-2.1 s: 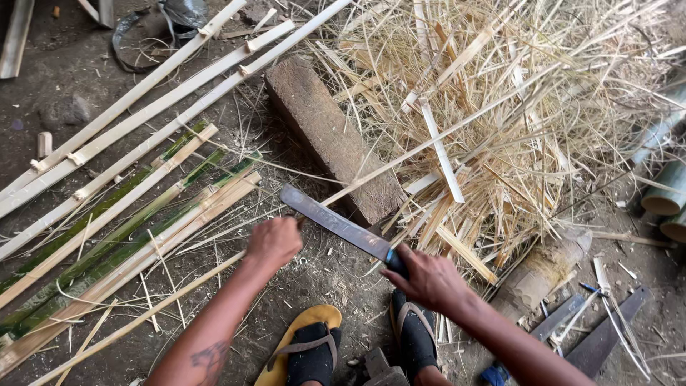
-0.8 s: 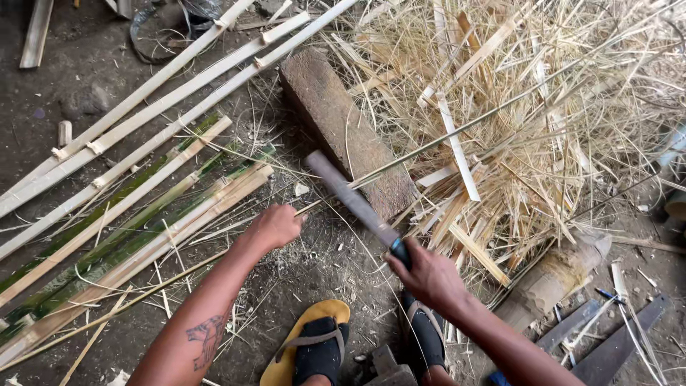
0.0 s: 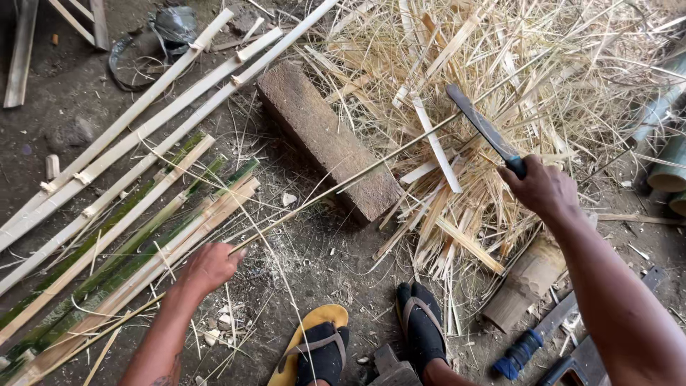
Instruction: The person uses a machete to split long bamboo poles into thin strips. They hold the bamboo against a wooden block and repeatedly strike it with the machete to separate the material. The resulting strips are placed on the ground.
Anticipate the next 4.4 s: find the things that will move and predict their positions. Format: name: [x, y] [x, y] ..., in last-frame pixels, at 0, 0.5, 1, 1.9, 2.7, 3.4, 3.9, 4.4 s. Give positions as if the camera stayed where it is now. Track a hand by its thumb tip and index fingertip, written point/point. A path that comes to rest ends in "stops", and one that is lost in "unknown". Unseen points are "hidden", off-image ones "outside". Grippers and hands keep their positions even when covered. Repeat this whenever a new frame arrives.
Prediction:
machete with dark blue handle: [489, 133] [371, 199] [369, 185] [330, 233] [361, 191] [428, 155] [454, 141] [393, 171]
long thin bamboo strip: [316, 199] [355, 184] [325, 194] [328, 201] [306, 202] [303, 202] [296, 214] [349, 185]
left hand: [238, 254]/[228, 271] [299, 233]/[293, 239] [278, 239]/[275, 253] [277, 228]/[273, 242] [235, 255]/[227, 272] [222, 257]/[212, 271] [206, 276]/[196, 282] [334, 198]/[327, 214]
right hand: [494, 175]/[514, 178] [404, 245]/[421, 248] [408, 226]/[426, 227] [376, 254]/[395, 248] [404, 234]/[419, 234] [434, 196]/[452, 198] [465, 175]/[486, 178] [423, 219]/[434, 219]

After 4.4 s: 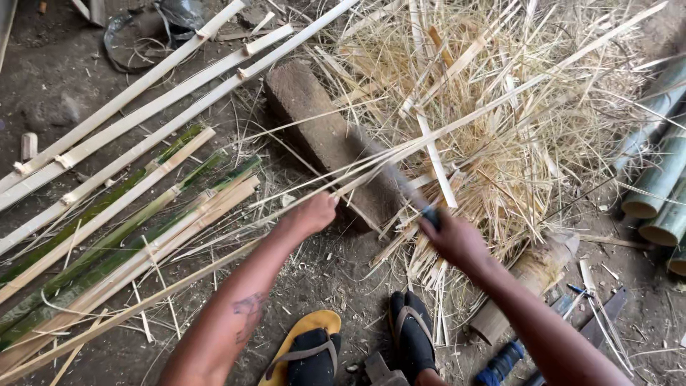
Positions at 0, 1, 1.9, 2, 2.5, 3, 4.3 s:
machete with dark blue handle: [394, 177] [450, 148] [496, 129] [443, 153] [468, 142] [370, 191] [363, 191]
long thin bamboo strip: [348, 187] [303, 199] [313, 188] [318, 191] [329, 191] [338, 186] [322, 187]
left hand: [332, 199]/[324, 214] [207, 249]/[200, 268] [218, 243]/[211, 262] [231, 240]/[221, 258] [263, 231]/[253, 246] [288, 216]/[278, 225] [247, 239]/[238, 247]
right hand: [421, 228]/[431, 229] [456, 192]/[473, 194] [501, 174]/[528, 174] [482, 183]/[502, 178] [483, 185]/[503, 193] [393, 238]/[411, 240] [395, 235]/[407, 233]

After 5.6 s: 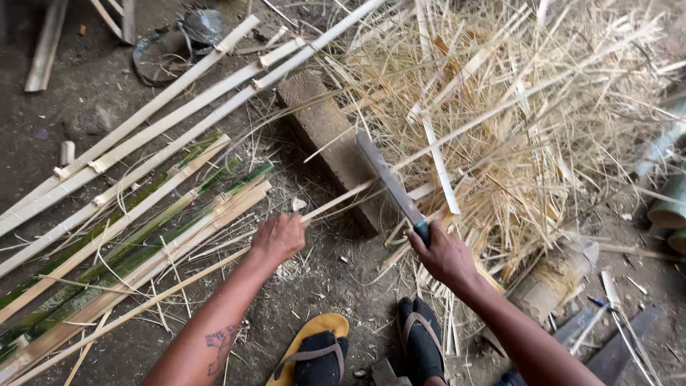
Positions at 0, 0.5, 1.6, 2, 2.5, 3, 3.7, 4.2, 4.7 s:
machete with dark blue handle: [393, 188] [351, 230] [398, 188] [382, 194] [466, 171] [460, 175] [366, 237] [364, 243] [460, 161]
long thin bamboo strip: [348, 195] [351, 196] [340, 196] [319, 197] [344, 195] [333, 205] [322, 221] [327, 225] [340, 216]
left hand: [294, 223]/[289, 235] [285, 231]/[279, 244] [284, 230]/[269, 242] [249, 239]/[233, 252] [331, 227]/[320, 187] [261, 244]/[254, 244] [297, 238]/[290, 248] [294, 245]/[286, 257] [326, 227]/[324, 241]
right hand: [403, 240]/[419, 245] [396, 258]/[412, 252] [425, 238]/[443, 232] [427, 237]/[442, 232] [469, 218]/[487, 229] [472, 224]/[489, 229] [407, 277]/[428, 267] [404, 280]/[422, 265] [461, 209]/[472, 223]

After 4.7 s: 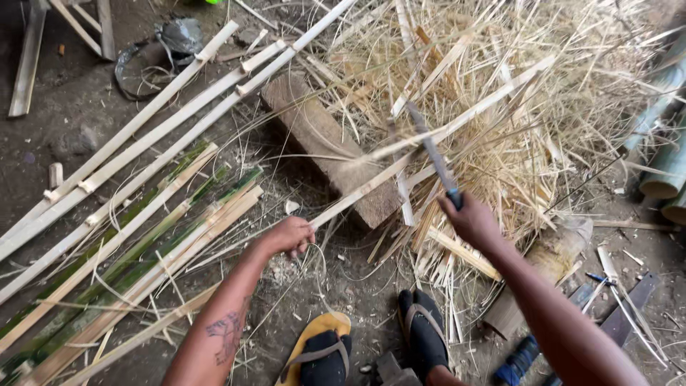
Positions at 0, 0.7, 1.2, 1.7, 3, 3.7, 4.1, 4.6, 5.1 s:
machete with dark blue handle: [435, 157] [383, 187] [408, 169] [447, 157] [488, 138] [474, 145] [374, 193] [500, 147] [375, 201]
long thin bamboo strip: [322, 219] [284, 238] [269, 236] [290, 226] [290, 227] [299, 235] [289, 230] [279, 242] [310, 228]
left hand: [308, 231]/[307, 244] [259, 261]/[248, 275] [218, 280]/[208, 292] [286, 236]/[275, 247] [274, 247]/[270, 254] [280, 247]/[269, 247] [282, 234]/[277, 244] [270, 248]/[265, 257] [307, 235]/[298, 248]
right hand: [439, 203]/[451, 216] [417, 233]/[432, 235] [445, 209]/[460, 197] [465, 204]/[486, 206] [487, 181]/[505, 195] [478, 188]/[497, 199] [398, 240]/[417, 245] [498, 181]/[516, 195] [393, 248]/[412, 250]

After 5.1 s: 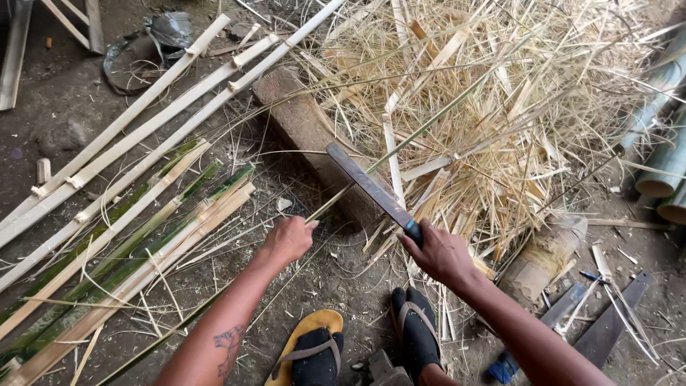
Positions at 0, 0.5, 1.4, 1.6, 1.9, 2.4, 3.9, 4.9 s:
machete with dark blue handle: [376, 193] [424, 159] [364, 220] [447, 162] [367, 224] [351, 228] [335, 237] [374, 208]
long thin bamboo strip: [311, 220] [271, 238] [292, 232] [272, 241] [272, 241] [262, 242] [279, 227] [252, 249]
left hand: [308, 227]/[300, 240] [257, 256]/[250, 262] [308, 219]/[307, 230] [259, 248]/[256, 258] [254, 256]/[248, 263] [258, 249]/[248, 266] [283, 236]/[279, 251] [252, 250]/[241, 272]
right hand: [394, 241]/[414, 243] [445, 208]/[461, 217] [405, 256]/[425, 246] [455, 206]/[470, 211] [417, 252]/[434, 243] [393, 261]/[411, 247] [380, 269]/[400, 257] [422, 244]/[434, 229]

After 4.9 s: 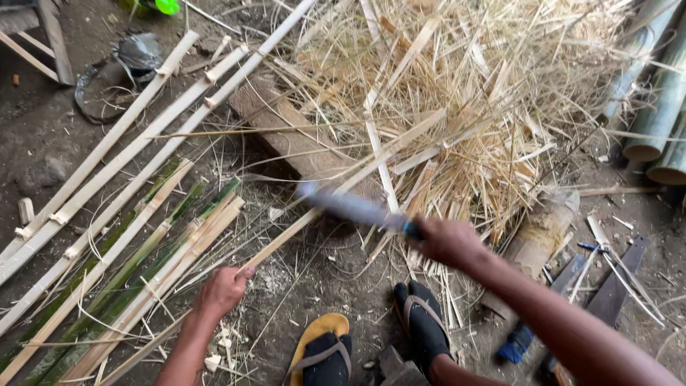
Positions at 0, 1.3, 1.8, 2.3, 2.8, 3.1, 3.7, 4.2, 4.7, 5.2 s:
machete with dark blue handle: [362, 211] [436, 144] [423, 152] [408, 159] [392, 168] [392, 168] [429, 153] [450, 162] [366, 222] [356, 224]
long thin bamboo strip: [252, 264] [210, 287] [169, 311] outside [95, 337] stops
bunch of thin bamboo slivers: [273, 130] [273, 130] [273, 130] [273, 130] [273, 130] [273, 130] [322, 169] [344, 217] [292, 210] [279, 238]
left hand: [247, 267]/[239, 290] [228, 289]/[209, 285] [199, 287]/[194, 287] [90, 351]/[40, 339] [81, 326]/[77, 323] [204, 183]/[181, 168] [270, 205]/[270, 204] [307, 250]/[304, 274] [297, 253]/[285, 262] [251, 284]/[244, 281]
right hand: [414, 242]/[424, 225] [441, 193]/[467, 174] [333, 173]/[345, 169] [184, 234]/[203, 223] [241, 250]/[236, 234] [305, 235]/[309, 222] [446, 217]/[463, 205] [407, 258]/[420, 247] [370, 274]/[376, 268] [356, 285]/[362, 283]

